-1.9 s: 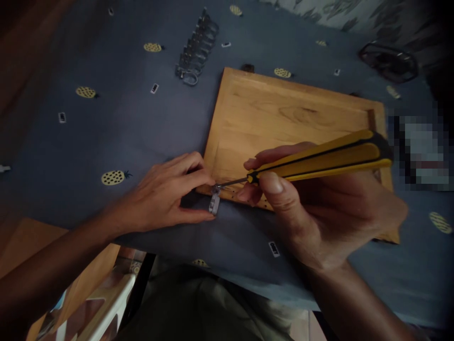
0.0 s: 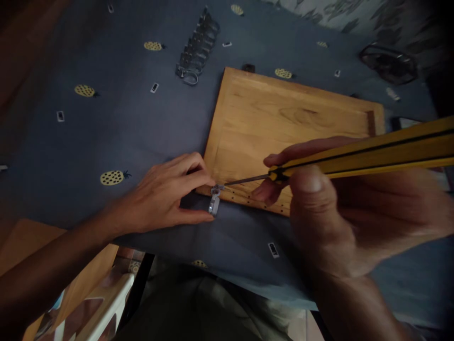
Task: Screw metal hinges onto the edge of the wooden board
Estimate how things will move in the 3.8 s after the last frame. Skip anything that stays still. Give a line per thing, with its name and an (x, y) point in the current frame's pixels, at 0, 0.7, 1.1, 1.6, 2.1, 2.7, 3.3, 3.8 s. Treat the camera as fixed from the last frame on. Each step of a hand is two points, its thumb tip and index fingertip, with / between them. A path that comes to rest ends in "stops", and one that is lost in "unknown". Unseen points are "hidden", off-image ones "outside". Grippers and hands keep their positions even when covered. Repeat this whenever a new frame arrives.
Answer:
yellow and black screwdriver: (340, 159) (315, 166) (310, 168) (313, 168) (305, 167) (303, 174) (300, 167) hidden
right hand: (276, 175)/(284, 152) (253, 181)/(266, 165) (251, 183)/(254, 165) (252, 180)/(260, 163) (250, 181)/(252, 170) (232, 180)/(258, 189) (295, 167)/(285, 130) (242, 186)/(275, 169)

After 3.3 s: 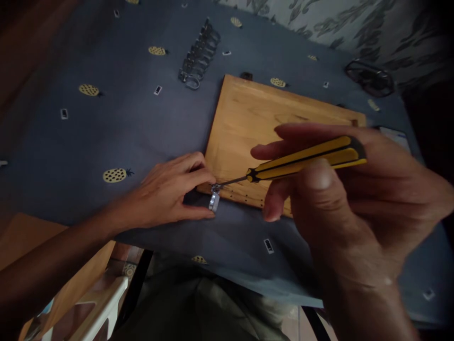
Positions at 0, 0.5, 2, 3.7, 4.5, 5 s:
yellow and black screwdriver: (294, 164) (292, 177) hidden (290, 189) hidden hidden
right hand: (290, 164)/(282, 133) (246, 180)/(274, 165) unknown

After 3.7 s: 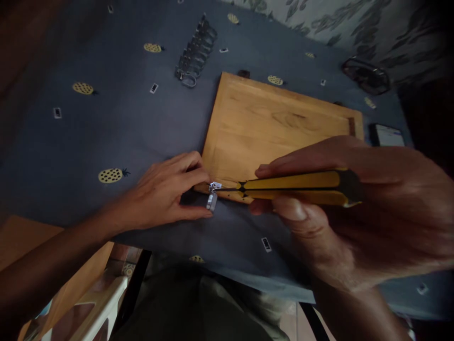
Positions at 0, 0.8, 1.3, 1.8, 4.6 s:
yellow and black screwdriver: (287, 188) hidden hidden (327, 178) (279, 150)

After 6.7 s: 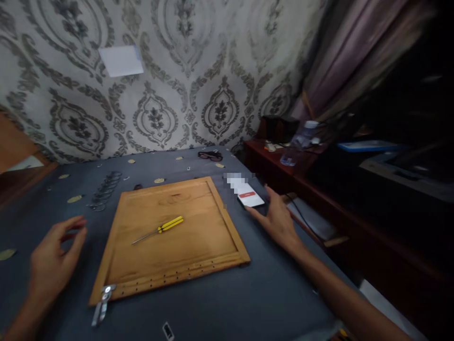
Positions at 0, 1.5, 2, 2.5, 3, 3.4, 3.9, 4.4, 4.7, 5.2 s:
silver metal hinge: (98, 207) (101, 207) (98, 210) (100, 208) (116, 247) (124, 266) (117, 297) (109, 298) (110, 296) (111, 295)
left hand: (86, 228)/(84, 221) (96, 209)/(93, 203) (93, 212)/(90, 206) (101, 209)/(100, 207) (112, 244)/(114, 247) (117, 251)/(116, 254) (119, 247)/(116, 252) (109, 271)/(122, 266) outside/(123, 279) (118, 324)/(126, 286)

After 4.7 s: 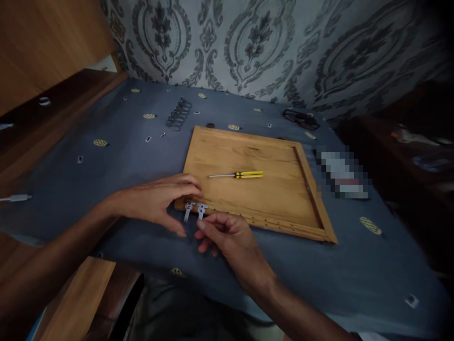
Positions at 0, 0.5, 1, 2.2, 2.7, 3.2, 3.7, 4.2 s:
left hand: (187, 238)/(203, 203) (195, 232)/(201, 209) (199, 226)/(204, 210) (203, 226)/(209, 208) (199, 235)/(204, 198) (204, 234)/(202, 209) (204, 231)/(201, 211) (200, 233)/(202, 207)
right hand: (191, 220)/(197, 231) (193, 222)/(198, 234) (199, 217)/(201, 234) (215, 221)/(204, 218) stops

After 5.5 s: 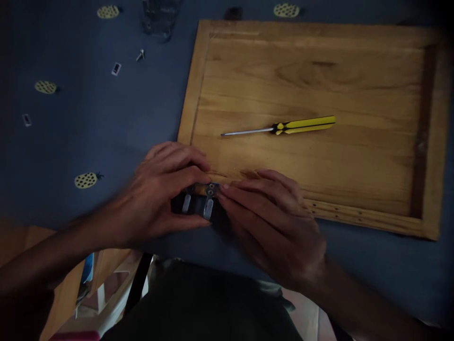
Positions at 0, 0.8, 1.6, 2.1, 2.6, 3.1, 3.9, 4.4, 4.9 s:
silver metal hinge: (209, 200) (209, 199) (209, 199) (212, 196) (215, 193) (214, 192) (211, 198) stops
small metal screw: (142, 55) (142, 55) (142, 55) (142, 55) (148, 64) (167, 95) (221, 183) (209, 188) (207, 190)
right hand: (228, 206)/(212, 202) (226, 204)/(214, 198) (229, 206)/(215, 197) (217, 153)/(198, 152) (144, 74)/(150, 59) unknown

